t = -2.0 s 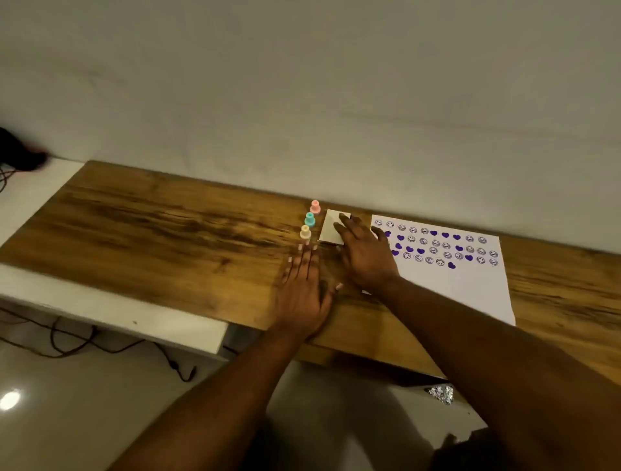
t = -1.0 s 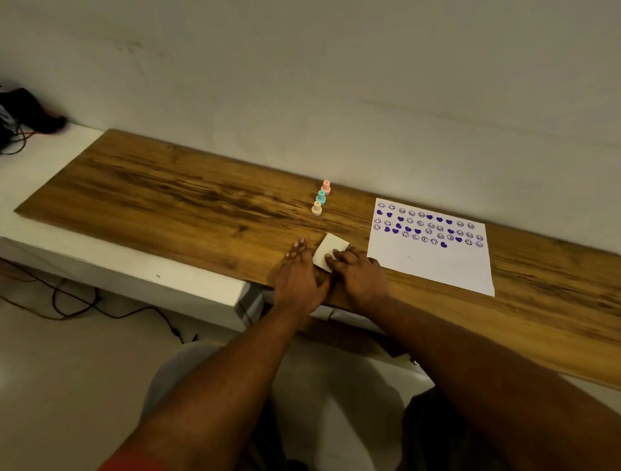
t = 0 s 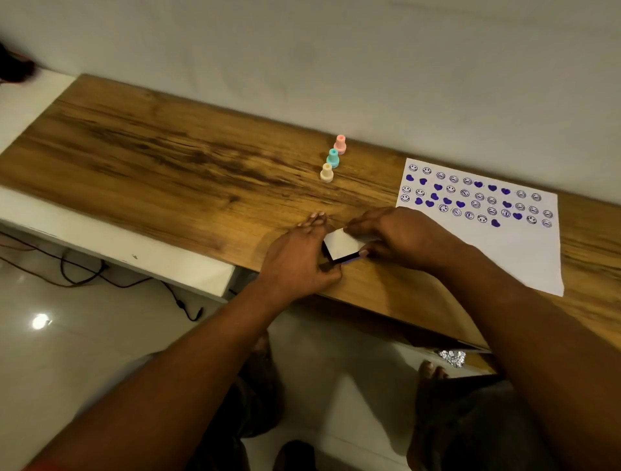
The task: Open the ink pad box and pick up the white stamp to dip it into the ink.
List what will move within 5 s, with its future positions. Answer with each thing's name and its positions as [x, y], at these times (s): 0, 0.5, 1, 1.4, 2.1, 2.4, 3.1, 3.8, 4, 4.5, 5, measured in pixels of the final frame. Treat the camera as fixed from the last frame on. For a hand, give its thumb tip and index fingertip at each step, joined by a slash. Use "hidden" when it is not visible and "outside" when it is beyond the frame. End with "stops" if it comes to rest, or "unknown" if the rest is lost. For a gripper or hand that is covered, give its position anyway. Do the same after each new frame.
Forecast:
purple ink pad with white lid: [345, 247] [350, 238] [349, 228] [348, 229] [347, 230] [343, 227] [326, 249] stops
white stamp: [327, 173] [327, 173] [327, 173] [327, 173] [327, 173] [327, 173] [308, 193] [300, 223] [301, 222] [304, 212] [350, 228]
left hand: [342, 264]/[330, 217] [342, 259]/[320, 207] [341, 257]/[318, 211] [341, 258]/[319, 215] [343, 258]/[327, 215] [342, 257]/[325, 216] [304, 231]/[281, 195] [301, 232]/[294, 217] [301, 231]/[295, 217] [305, 232]/[296, 216] [316, 233]/[304, 207]
right hand: [360, 248]/[344, 224] [357, 214]/[350, 220] [348, 193]/[344, 195] [348, 193]/[347, 190] [348, 195]/[347, 190] [344, 181]/[343, 167] [305, 188]/[301, 173] [295, 220]/[292, 208] [297, 218]/[293, 207] [307, 208]/[300, 194] [350, 233]/[345, 215]

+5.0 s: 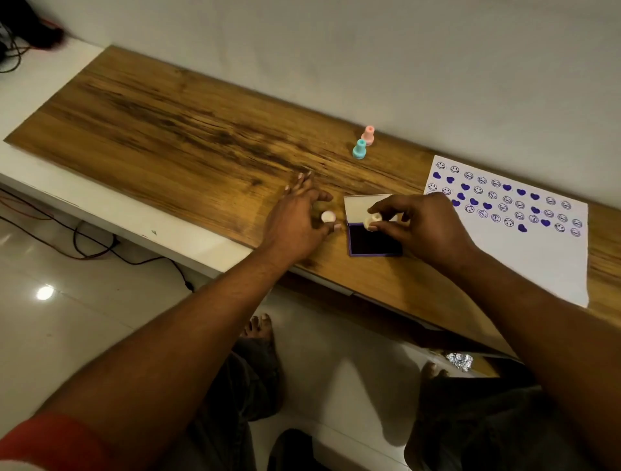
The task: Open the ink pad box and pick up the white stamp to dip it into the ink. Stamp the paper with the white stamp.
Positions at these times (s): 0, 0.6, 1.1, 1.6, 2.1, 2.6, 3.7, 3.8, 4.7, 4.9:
purple ink pad with white lid: [371, 233] [370, 219] [371, 218] [382, 225] [366, 232] stops
white stamp: [374, 220] [364, 233] [365, 233] [448, 193] [559, 222] [551, 227] [541, 229] [541, 228] [562, 211] [547, 205]
left hand: [339, 223]/[328, 196] [364, 250]/[354, 206] [369, 252]/[355, 211] [396, 253]/[378, 198] [501, 296]/[499, 235] [516, 304]/[506, 249] [514, 303]/[502, 250] [514, 304]/[502, 251] [516, 302]/[508, 247] [507, 284]/[494, 229]
right hand: [375, 225]/[371, 207] [367, 234]/[365, 221] [366, 235]/[364, 220] [446, 197]/[454, 181] [559, 228]/[567, 214] [555, 229]/[560, 214] [543, 228]/[551, 217] [542, 229]/[550, 218] [568, 212]/[572, 206] [550, 204]/[556, 198]

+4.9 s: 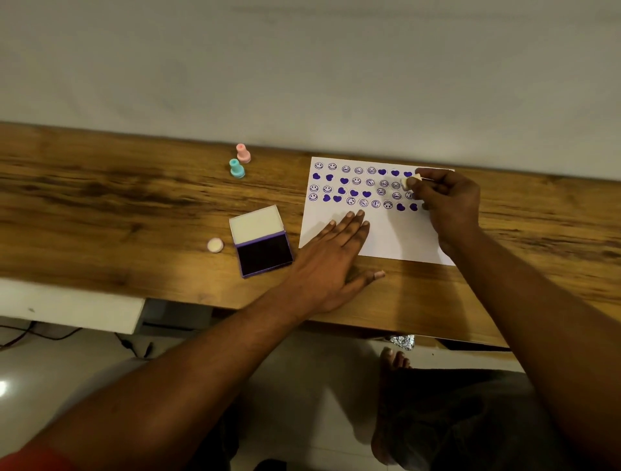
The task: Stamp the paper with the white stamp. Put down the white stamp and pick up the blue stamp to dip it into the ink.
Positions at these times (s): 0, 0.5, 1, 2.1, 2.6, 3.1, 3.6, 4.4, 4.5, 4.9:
white stamp: [411, 183] [308, 183] [214, 226] [216, 240] stops
blue stamp: [237, 168] [237, 168] [237, 168] [237, 168] [237, 168] [237, 168] [237, 168] [219, 192] [212, 201] [202, 222]
left hand: [382, 268]/[366, 217] [258, 215]/[233, 178] [211, 264]/[198, 229] [213, 253]/[205, 233] [213, 255]/[205, 234] [214, 257]/[207, 232] [198, 244]/[197, 220] [181, 240]/[182, 216] [185, 238]/[181, 213] [197, 237]/[187, 218]
right hand: [410, 182]/[416, 174] [303, 185]/[311, 174] [208, 230]/[207, 217] [212, 246]/[204, 232] [210, 246]/[203, 233] [206, 246]/[197, 224] [233, 189]/[230, 169] [213, 194]/[201, 177] [205, 204]/[195, 187] [192, 224]/[187, 212]

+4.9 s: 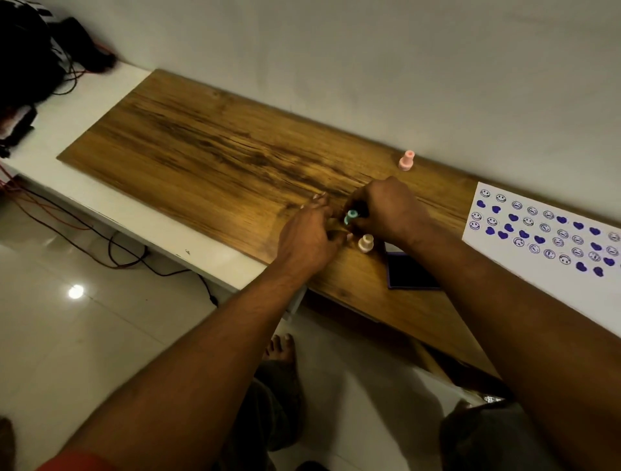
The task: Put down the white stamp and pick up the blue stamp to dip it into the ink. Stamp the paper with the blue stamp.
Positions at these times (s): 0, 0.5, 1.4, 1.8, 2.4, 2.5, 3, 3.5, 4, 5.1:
blue stamp: [351, 218] [357, 206] [424, 255] [417, 264] [419, 264] [420, 264] [530, 222] outside outside outside
blue stamp cap: hidden [350, 212] [382, 206] [396, 203] [405, 206] [407, 206] [443, 212] [544, 298] [539, 304] [535, 302]
left hand: [349, 233]/[340, 211] [356, 220]/[349, 201] [385, 217]/[379, 198] [398, 214]/[392, 195] [410, 216]/[403, 198] [412, 216]/[405, 197] [447, 223]/[441, 203] [546, 307]/[551, 282] [540, 312]/[544, 290] [535, 311]/[540, 286]
right hand: [350, 219]/[345, 205] [354, 210]/[356, 195] [424, 260]/[421, 238] [418, 270]/[416, 250] [418, 269]/[417, 249] [418, 268]/[419, 248] [535, 216]/[535, 210] outside outside outside

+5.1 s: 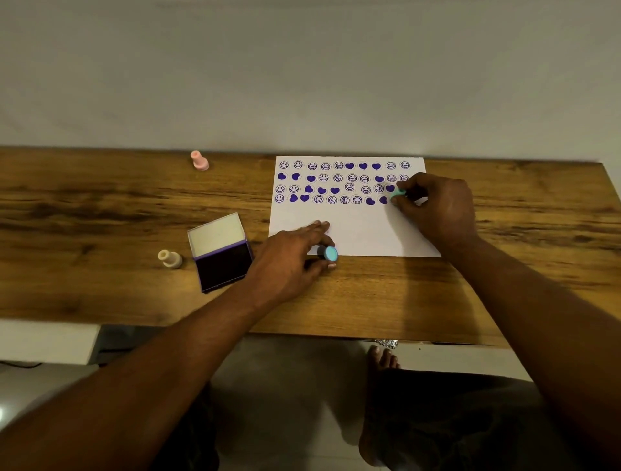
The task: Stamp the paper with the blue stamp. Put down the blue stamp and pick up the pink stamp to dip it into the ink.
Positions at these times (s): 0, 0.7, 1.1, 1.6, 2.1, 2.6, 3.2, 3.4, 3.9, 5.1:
blue stamp: [398, 195] [408, 182] [418, 170] [380, 180] [316, 205] [295, 205] [196, 199] [172, 219] [175, 234] hidden
pink stamp: [199, 160] [199, 160] [199, 160] [199, 160] [199, 160] [199, 160] [199, 160] [199, 160] [199, 160] [227, 202]
blue stamp cap: [331, 253] [331, 254] [332, 254] [327, 237] [305, 213] [281, 214] [178, 209] hidden hidden hidden
left hand: [331, 261]/[332, 237] [332, 262]/[332, 239] [334, 263]/[333, 241] [331, 247]/[324, 225] [314, 222]/[298, 203] [290, 220]/[276, 200] [197, 222]/[177, 201] [131, 235]/[116, 217] [120, 237]/[110, 214] [202, 228]/[178, 190]
right hand: [396, 197]/[402, 186] [400, 183]/[413, 175] [419, 168]/[424, 167] [375, 183]/[382, 175] [310, 207]/[314, 195] [286, 208]/[290, 194] [180, 202]/[187, 186] [159, 225]/[154, 207] [164, 242]/[151, 222] [205, 212]/[219, 199]

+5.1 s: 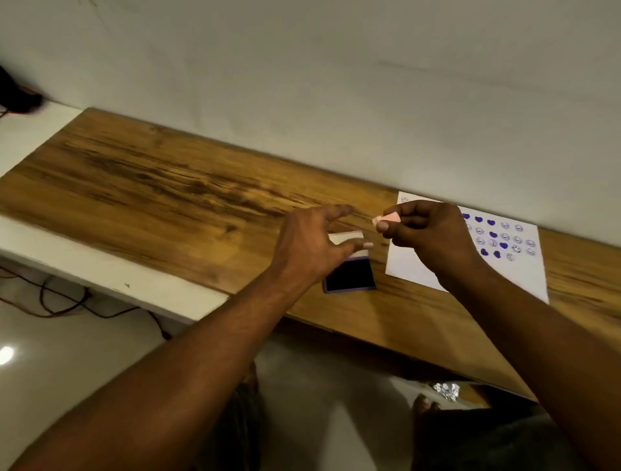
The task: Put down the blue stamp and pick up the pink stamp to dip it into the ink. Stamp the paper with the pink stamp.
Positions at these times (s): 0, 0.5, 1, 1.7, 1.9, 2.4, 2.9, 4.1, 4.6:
pink stamp: [386, 220] [393, 227] [389, 220] [347, 269] [348, 268] [394, 238] [528, 248] [524, 256] [524, 256]
pink stamp cap: hidden [385, 232] [367, 225] [325, 196] [327, 195] [357, 193] [453, 278] [448, 286] [449, 289]
left hand: [372, 238]/[351, 201] [395, 238]/[381, 216] [375, 230]/[364, 214] [334, 199]/[322, 194] [336, 200]/[325, 194] [365, 198]/[355, 191] [460, 285]/[452, 265] [451, 294]/[449, 275] [453, 297]/[450, 282]
right hand: [377, 225]/[384, 217] [389, 230]/[392, 221] [388, 223]/[388, 207] [347, 270]/[346, 257] [348, 268]/[346, 255] [392, 239]/[398, 231] [530, 251]/[538, 240] [526, 256]/[533, 245] [526, 256]/[533, 247]

